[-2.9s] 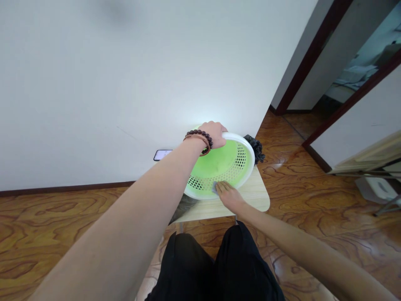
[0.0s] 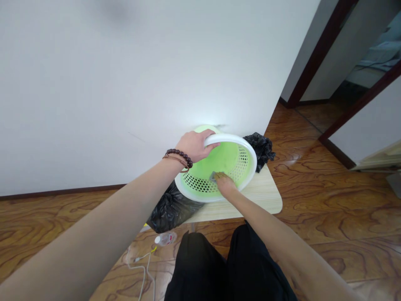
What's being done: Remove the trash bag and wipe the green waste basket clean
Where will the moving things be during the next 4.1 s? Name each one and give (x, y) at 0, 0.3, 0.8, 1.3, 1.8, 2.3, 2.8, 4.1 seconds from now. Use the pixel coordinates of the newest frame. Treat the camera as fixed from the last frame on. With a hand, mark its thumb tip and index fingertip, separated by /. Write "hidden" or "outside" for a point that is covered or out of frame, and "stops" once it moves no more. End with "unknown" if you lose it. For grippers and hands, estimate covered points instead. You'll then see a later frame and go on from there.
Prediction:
small gray wiping cloth: (214, 177) (204, 200) (221, 174) (221, 175) (216, 184) (221, 174) (213, 177) (204, 183)
left hand: (219, 143)/(213, 136) (218, 146)/(212, 139) (204, 140)/(201, 134) (223, 137)/(222, 122) (229, 135)/(233, 124) (221, 137)/(222, 134) stops
right hand: (219, 180)/(214, 175) (214, 201)/(203, 195) (227, 174)/(221, 173) (226, 178)/(223, 178) (227, 187)/(218, 184) (226, 177)/(219, 174) (221, 182)/(212, 176) (213, 186)/(203, 180)

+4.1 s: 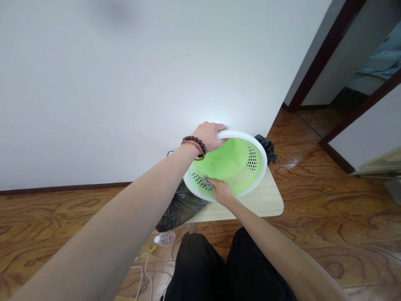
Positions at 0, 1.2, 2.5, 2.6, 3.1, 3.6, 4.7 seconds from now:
small gray wiping cloth: (207, 183) (223, 175) (238, 166) (236, 166) (214, 175) (210, 175) (218, 177)
right hand: (215, 186)/(206, 180) (233, 182)/(221, 174) (241, 169)/(239, 164) (239, 167)/(236, 162) (219, 177)/(215, 173) (216, 178)/(211, 175) (225, 177)/(218, 180)

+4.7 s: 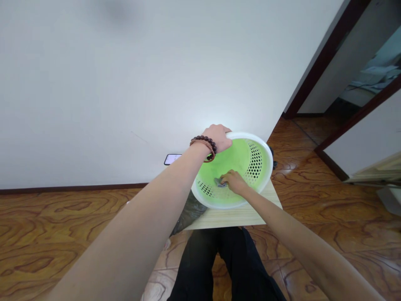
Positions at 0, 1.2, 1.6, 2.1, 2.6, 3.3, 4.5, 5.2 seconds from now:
small gray wiping cloth: (220, 181) (222, 177) (214, 178) (221, 176) (213, 177) (210, 176) (209, 175) (223, 180)
left hand: (229, 143)/(232, 139) (228, 143)/(233, 139) (227, 144)/(232, 138) (229, 144)/(233, 140) (228, 143)/(232, 139) (229, 144)/(233, 140) (237, 142)/(235, 139) (236, 140)/(247, 120)
right hand: (227, 182)/(219, 184) (226, 179)/(222, 182) (214, 181)/(214, 178) (223, 179)/(221, 181) (214, 181)/(213, 174) (215, 177)/(215, 175) (217, 179)/(214, 178) (223, 183)/(224, 184)

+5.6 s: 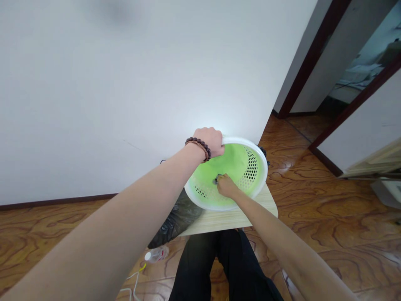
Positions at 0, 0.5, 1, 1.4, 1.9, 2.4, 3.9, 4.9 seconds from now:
right hand: (219, 184)/(217, 184) (217, 180)/(221, 177) (219, 181)/(215, 178) (220, 179)/(218, 176) (218, 185)/(216, 177) (218, 186)/(217, 178) (217, 184)/(217, 181) (213, 185)/(210, 180)

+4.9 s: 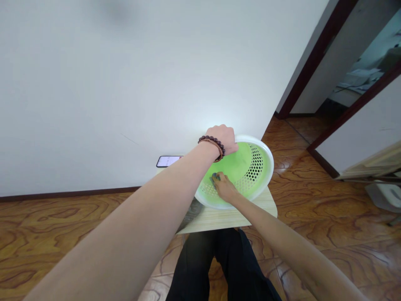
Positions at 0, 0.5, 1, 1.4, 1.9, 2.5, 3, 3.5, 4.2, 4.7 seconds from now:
green waste basket with white rim: (234, 171) (228, 173) stops
small gray wiping cloth: (216, 177) (215, 182) (210, 180) (209, 179) (217, 178) (206, 177) (205, 178) (224, 172) (218, 175) (224, 174)
left hand: (235, 144)/(229, 139) (238, 140)/(222, 137) (226, 142)/(229, 138) (222, 142)/(226, 141) (223, 142)/(227, 141) (221, 143)/(226, 141) (221, 143)/(226, 142) (221, 143)/(226, 142) (221, 144)/(227, 141) (218, 144)/(224, 139)
right hand: (216, 183)/(213, 178) (213, 187)/(214, 186) (211, 187)/(208, 183) (208, 182)/(206, 182) (214, 184)/(214, 185) (203, 189)/(201, 183) (201, 182)/(204, 178) (215, 183)/(219, 176) (208, 182)/(214, 176) (215, 183)/(219, 178)

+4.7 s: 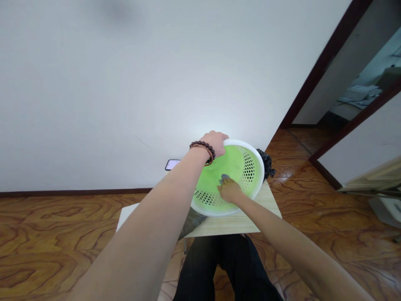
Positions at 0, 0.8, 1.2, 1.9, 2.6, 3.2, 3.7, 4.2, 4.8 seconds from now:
small gray wiping cloth: (224, 179) (223, 179) (222, 178) (207, 182) (216, 181) (220, 180) (219, 182) (221, 183) (217, 181)
left hand: (220, 151)/(226, 146) (220, 151)/(226, 148) (220, 151)/(226, 147) (219, 150)/(226, 146) (220, 151)/(226, 147) (222, 150)/(226, 148) (225, 149)/(218, 148) (219, 145)/(230, 126) (231, 147)/(234, 132)

